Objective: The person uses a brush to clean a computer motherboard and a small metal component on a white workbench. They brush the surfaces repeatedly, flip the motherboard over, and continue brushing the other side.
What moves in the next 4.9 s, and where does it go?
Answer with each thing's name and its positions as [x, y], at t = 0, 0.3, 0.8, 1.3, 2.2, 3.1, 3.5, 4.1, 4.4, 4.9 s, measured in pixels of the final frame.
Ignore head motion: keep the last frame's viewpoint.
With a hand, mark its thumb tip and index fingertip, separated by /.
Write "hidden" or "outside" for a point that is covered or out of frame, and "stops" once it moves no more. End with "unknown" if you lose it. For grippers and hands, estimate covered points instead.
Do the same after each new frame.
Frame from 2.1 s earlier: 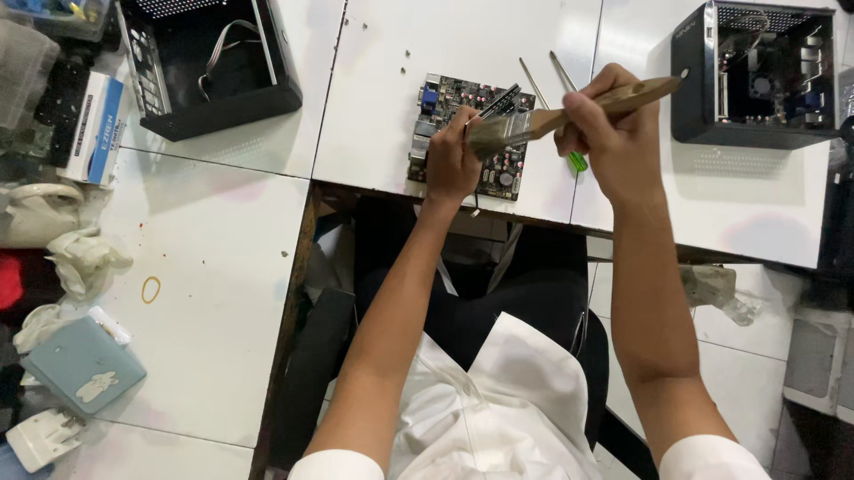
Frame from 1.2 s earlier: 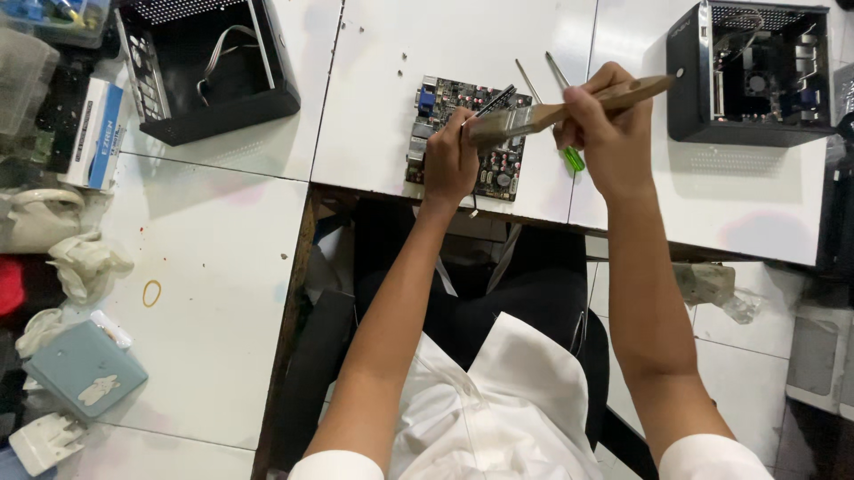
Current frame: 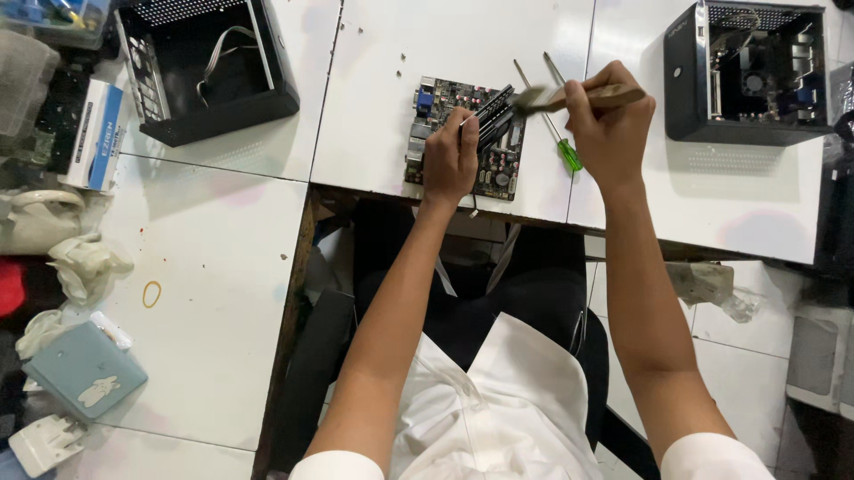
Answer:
wooden-handled paintbrush: [574, 99] [559, 121] [582, 119] [573, 122] [557, 125] [562, 128] [557, 140] [554, 125] [562, 117] [558, 124]
left hand: [472, 122]/[476, 133] [475, 120]/[476, 126] [505, 132]/[484, 125] [493, 122]/[481, 121] [488, 119]/[469, 104] [486, 118]/[469, 103] [474, 113]/[468, 102] stops
right hand: [569, 79]/[580, 100] [557, 106]/[578, 125] [566, 106]/[581, 113] [572, 111]/[580, 118] [551, 116]/[560, 129] [556, 111]/[562, 132] [549, 124]/[559, 140] [542, 123]/[548, 121] [553, 107]/[561, 111] [549, 115]/[557, 117]

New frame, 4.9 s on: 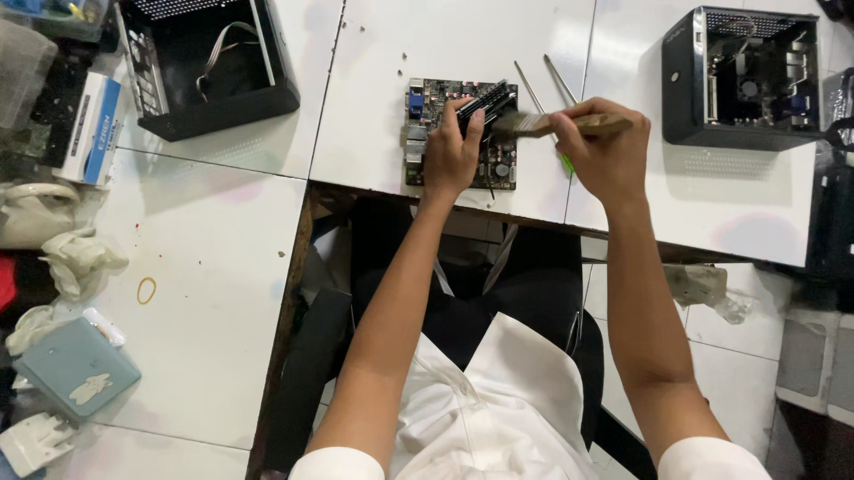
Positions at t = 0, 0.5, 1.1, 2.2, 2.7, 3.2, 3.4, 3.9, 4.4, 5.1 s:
wooden-handled paintbrush: [558, 124] [557, 122] [582, 158] [586, 147] [599, 138] [610, 124] [610, 137] [590, 130] [607, 110] [590, 172]
black and silver heatsink with fan: [486, 111] [487, 109] [497, 110] [482, 111] [474, 122] [481, 132] [482, 134] [486, 135] [458, 125] [469, 112]
left hand: [479, 113]/[473, 102] [479, 112]/[475, 103] [458, 101]/[467, 105] [473, 98]/[471, 95] [483, 125]/[474, 102] [510, 145]/[489, 108] [513, 149]/[493, 113] [519, 147]/[501, 113] [462, 125]/[441, 104] [475, 104]/[455, 85]
right hand: [549, 115]/[557, 117] [550, 112]/[558, 117] [585, 148]/[594, 151] [575, 131]/[582, 145] [638, 112]/[626, 144] [625, 95]/[624, 126] [623, 107]/[622, 132] [589, 106]/[592, 121] [618, 90]/[616, 109] [605, 151]/[598, 168]

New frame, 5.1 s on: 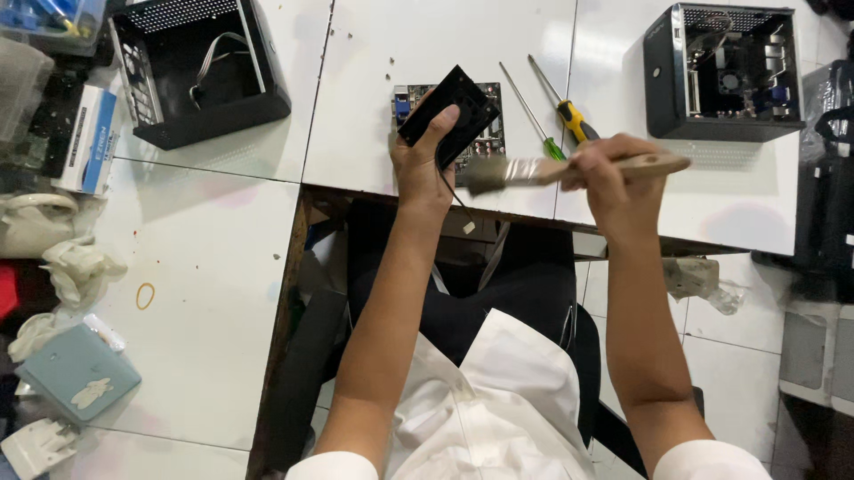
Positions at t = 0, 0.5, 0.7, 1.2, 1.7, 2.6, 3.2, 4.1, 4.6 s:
wooden-handled paintbrush: [567, 169] [602, 104] [553, 124] [579, 90] [579, 101] [545, 145] [543, 135] [528, 132] [543, 94]
black and silver heatsink with fan: [450, 116] [461, 129] [485, 151] [504, 136] [468, 119] [464, 119] [471, 124] [476, 123] [483, 130]
left hand: [455, 109]/[435, 91] [472, 130]/[447, 106] [517, 165]/[497, 125] [512, 184]/[469, 105] [445, 109]/[438, 97] [446, 108]/[453, 103] [466, 112]/[463, 105] [488, 154]/[447, 77] [489, 156]/[444, 77]
right hand: [580, 148]/[575, 165] [598, 112]/[602, 108] [561, 129]/[551, 130] [525, 145]/[576, 136] [577, 142]/[582, 111] [570, 139]/[549, 144] [568, 126]/[548, 135] [545, 115]/[530, 128] [568, 75]/[545, 91]

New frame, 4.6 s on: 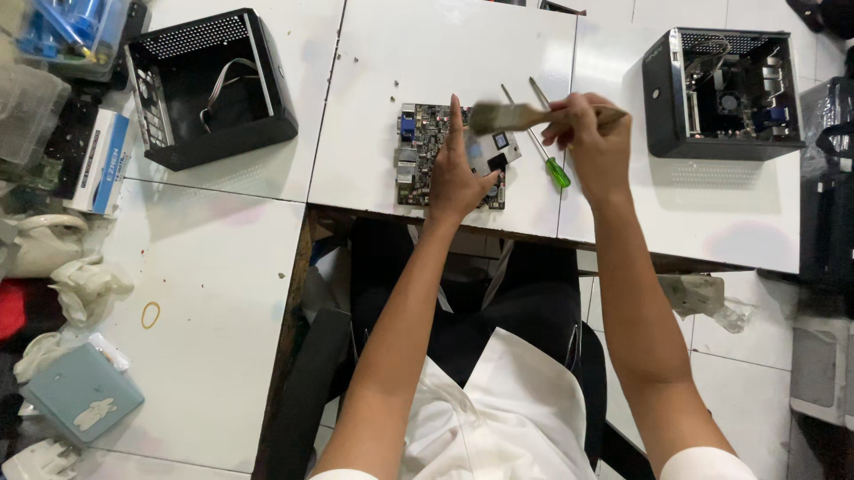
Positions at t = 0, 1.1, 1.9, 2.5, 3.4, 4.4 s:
wooden-handled paintbrush: [547, 116] [541, 152] [554, 127] [548, 143] [554, 137] [541, 150]
black and silver heatsink with fan: [488, 149] [483, 146] [487, 150] [485, 149] [483, 148] [333, 134]
left hand: [494, 174]/[451, 99] [494, 173]/[445, 99] [499, 172]/[453, 102] [499, 174]/[462, 104] [508, 169]/[461, 104] [361, 142]/[290, 115]
right hand: [572, 98]/[549, 113] [568, 128]/[548, 144] [569, 118]/[560, 130] [543, 115]/[542, 141] [562, 97]/[551, 129] [565, 136]/[547, 147]

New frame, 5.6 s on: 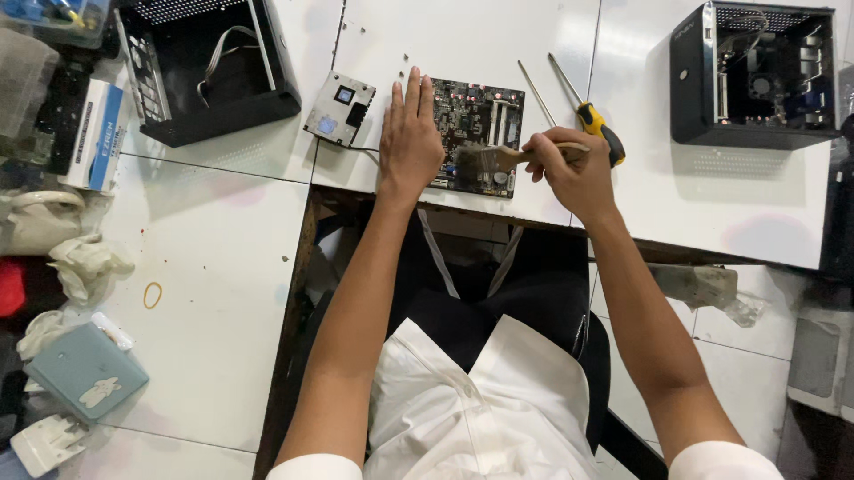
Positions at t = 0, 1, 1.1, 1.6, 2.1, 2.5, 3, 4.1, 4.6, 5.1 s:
wooden-handled paintbrush: [520, 156] [512, 115] [515, 123] [513, 85] [490, 107] [487, 105] [482, 87] [485, 106] [507, 87] [514, 69]
left hand: [423, 128]/[425, 77] [420, 131]/[426, 76] [419, 131]/[425, 76] [422, 132]/[427, 78] [423, 131]/[428, 77] [421, 130]/[428, 78] [427, 114]/[426, 79] [425, 120]/[428, 80] [437, 128]/[428, 78] [453, 135]/[433, 78]
right hand: [533, 136]/[524, 153] [515, 97]/[518, 127] [511, 92]/[507, 116] [520, 59]/[511, 90] [489, 81]/[483, 104] [486, 89]/[481, 114] [489, 60]/[476, 84] [479, 75]/[474, 104] [511, 53]/[506, 86] [518, 53]/[519, 61]

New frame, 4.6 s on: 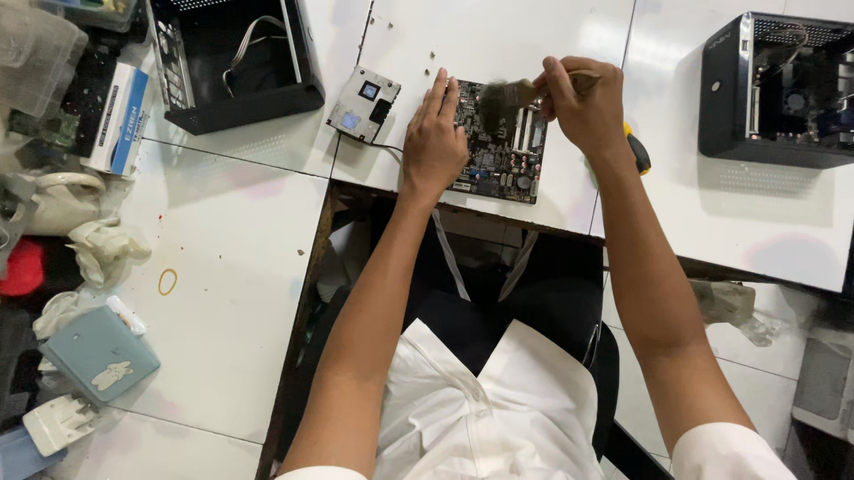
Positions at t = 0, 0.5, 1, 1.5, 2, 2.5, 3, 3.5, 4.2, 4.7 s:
wooden-handled paintbrush: [536, 92] [545, 74] [524, 82] [518, 72] [519, 73] [514, 76] [523, 83] [525, 88] [525, 77] [550, 84]
left hand: [459, 129]/[454, 78] [475, 137]/[458, 78] [465, 138]/[469, 74] [516, 129]/[478, 87] [515, 129]/[484, 86] [513, 132]/[483, 89] [513, 129]/[479, 86] [514, 130]/[477, 88] [521, 134]/[479, 93] [521, 134]/[477, 88]
right hand: [543, 58]/[535, 90] [551, 58]/[552, 66] [526, 64]/[527, 86] [517, 47]/[519, 68] [514, 56]/[513, 75] [509, 59]/[512, 81] [516, 72]/[514, 85] [516, 73]/[519, 87] [515, 62]/[516, 72] [539, 62]/[569, 91]

